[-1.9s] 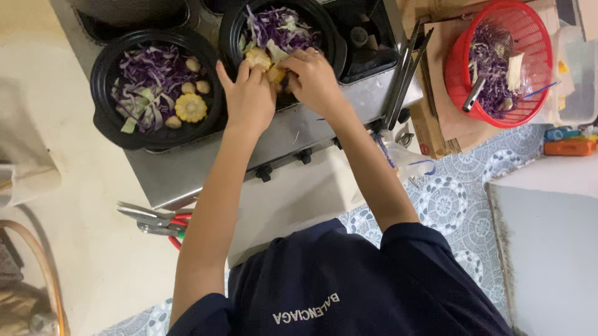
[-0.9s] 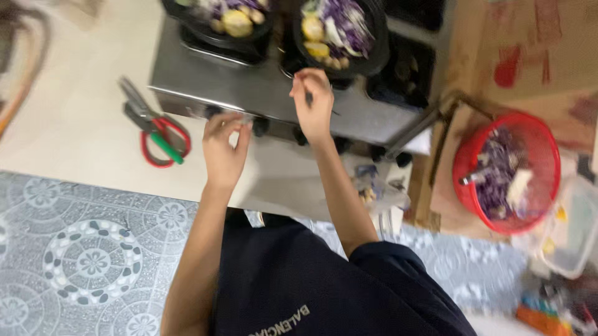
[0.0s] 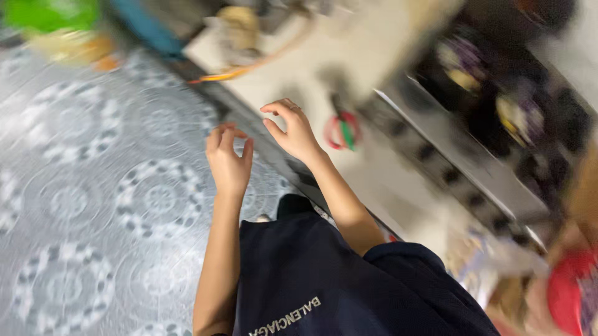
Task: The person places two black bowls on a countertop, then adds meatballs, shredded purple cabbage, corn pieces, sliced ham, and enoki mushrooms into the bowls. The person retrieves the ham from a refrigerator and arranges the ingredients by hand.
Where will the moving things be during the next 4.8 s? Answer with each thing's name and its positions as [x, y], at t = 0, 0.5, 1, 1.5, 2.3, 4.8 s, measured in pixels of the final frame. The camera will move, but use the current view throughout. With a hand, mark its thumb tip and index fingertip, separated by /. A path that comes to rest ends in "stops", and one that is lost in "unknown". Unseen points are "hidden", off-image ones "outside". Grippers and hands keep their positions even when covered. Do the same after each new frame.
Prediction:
left hand: [250, 140]/[243, 135] [8, 122]/outside outside outside outside unknown
right hand: [266, 122]/[264, 112] [8, 52]/outside outside outside outside unknown

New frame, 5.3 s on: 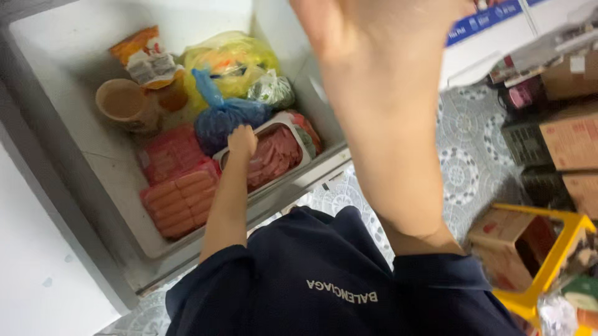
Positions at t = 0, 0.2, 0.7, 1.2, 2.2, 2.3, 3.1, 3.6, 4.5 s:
metal tray of sliced ham: [271, 152] [274, 153] [252, 161] [275, 333] outside outside outside outside hidden
white chest freezer lid: hidden hidden hidden [297, 114] outside outside hidden hidden hidden
left hand: [254, 135]/[248, 128] [262, 131]/[255, 128] [199, 150]/[191, 157] outside outside outside outside outside outside
right hand: [427, 14]/outside [413, 53]/[401, 39] [354, 97]/[337, 91] [265, 164]/[251, 169] outside outside outside outside unknown

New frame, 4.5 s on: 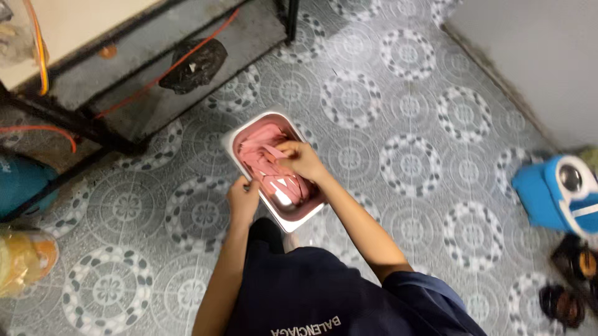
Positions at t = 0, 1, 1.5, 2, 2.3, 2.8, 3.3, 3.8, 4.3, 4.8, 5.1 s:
metal tray of sliced ham: [276, 172] outside outside outside stops
pink ham slices: [275, 152] outside outside hidden hidden hidden outside stops
left hand: [256, 175]/[252, 182] outside outside outside outside outside outside outside outside outside outside
right hand: [273, 162]/[269, 150] outside outside outside outside outside outside outside outside outside outside

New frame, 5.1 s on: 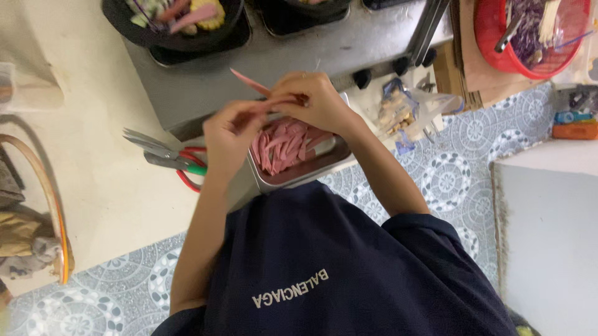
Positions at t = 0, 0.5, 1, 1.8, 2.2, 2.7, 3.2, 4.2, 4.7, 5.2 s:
pink ham slices: [266, 101] outside outside [201, 5] stops
enoki mushroom bunch: [548, 22] [548, 22] [548, 22] [548, 22] [548, 22] hidden hidden [536, 18] [544, 25] [400, 29]
left hand: [264, 118]/[262, 106] outside [189, 11]/[183, 4] [248, 138]/[243, 135] [288, 148]/[287, 147] [329, 144]/[331, 142] [412, 164]/[412, 166] [507, 59]/[502, 59] [536, 34]/[532, 14] [389, 23]/[386, 11]
right hand: [276, 109]/[273, 99] outside outside [295, 149]/[290, 142] [317, 136]/[310, 128] [345, 146]/[342, 145] [425, 141]/[431, 134] [520, 22]/[530, 11] [530, 42]/[540, 21] [404, 20]/[400, 9]

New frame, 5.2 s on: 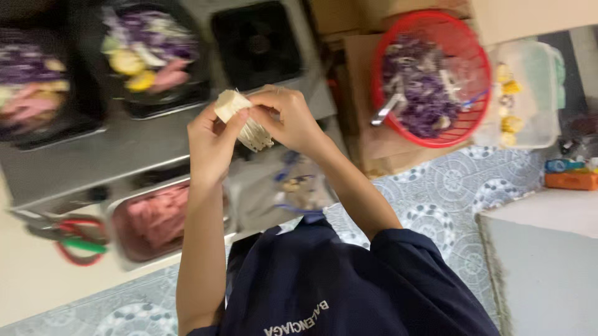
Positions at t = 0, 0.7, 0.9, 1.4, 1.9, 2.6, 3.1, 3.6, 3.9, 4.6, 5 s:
enoki mushroom bunch: [242, 119] [140, 82] [145, 77] [142, 73] [107, 87] [142, 118] [125, 138] [45, 138] [42, 140] [13, 140] [48, 161]
small enoki mushroom clump: hidden [170, 66] [173, 56] [166, 38] [167, 61] [160, 56] stops
small enoki mushroom clump: hidden hidden hidden hidden hidden hidden hidden hidden [51, 114] [29, 61] [30, 96]
left hand: [243, 111]/[241, 99] [152, 83]/[146, 71] [155, 78]/[150, 66] [140, 65]/[139, 56] [91, 86]/[99, 75] [146, 118]/[136, 103] [130, 135]/[122, 125] [69, 125]/[53, 114] [63, 126]/[51, 114] [23, 119]/[22, 108] [51, 140]/[51, 129]
right hand: [251, 109]/[245, 99] [162, 83]/[164, 73] [164, 71]/[170, 67] [170, 43]/[166, 46] [172, 65]/[161, 50] [146, 109]/[142, 99] [136, 120]/[138, 116] [65, 124]/[76, 120] [62, 118]/[75, 117] [56, 72]/[33, 60] [62, 120]/[60, 110]

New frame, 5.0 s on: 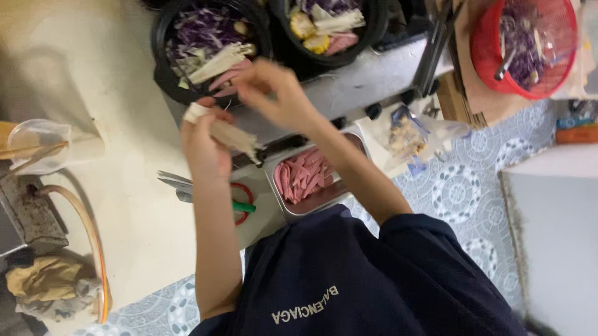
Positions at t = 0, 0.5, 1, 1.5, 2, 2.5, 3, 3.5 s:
metal tray of sliced ham: [313, 175] [313, 175] [313, 175] [313, 175] [313, 175] [313, 175] [313, 175] [289, 135]
enoki mushroom bunch: [222, 132] [342, 138] [499, 164] [528, 94] [511, 43] [521, 37] [531, 33] [531, 33]
left hand: [210, 113]/[208, 102] [346, 137]/[345, 132] [487, 165]/[487, 151] [473, 104]/[473, 100] [476, 91]/[466, 88] [485, 85]/[478, 82] [411, 151]/[413, 147] [315, 226]/[314, 225]
right hand: [240, 91]/[235, 81] [343, 156]/[347, 138] [493, 176]/[494, 162] [521, 99]/[513, 96] [503, 47]/[504, 41] [502, 50]/[509, 34] [432, 126]/[428, 123] [295, 165]/[284, 157]

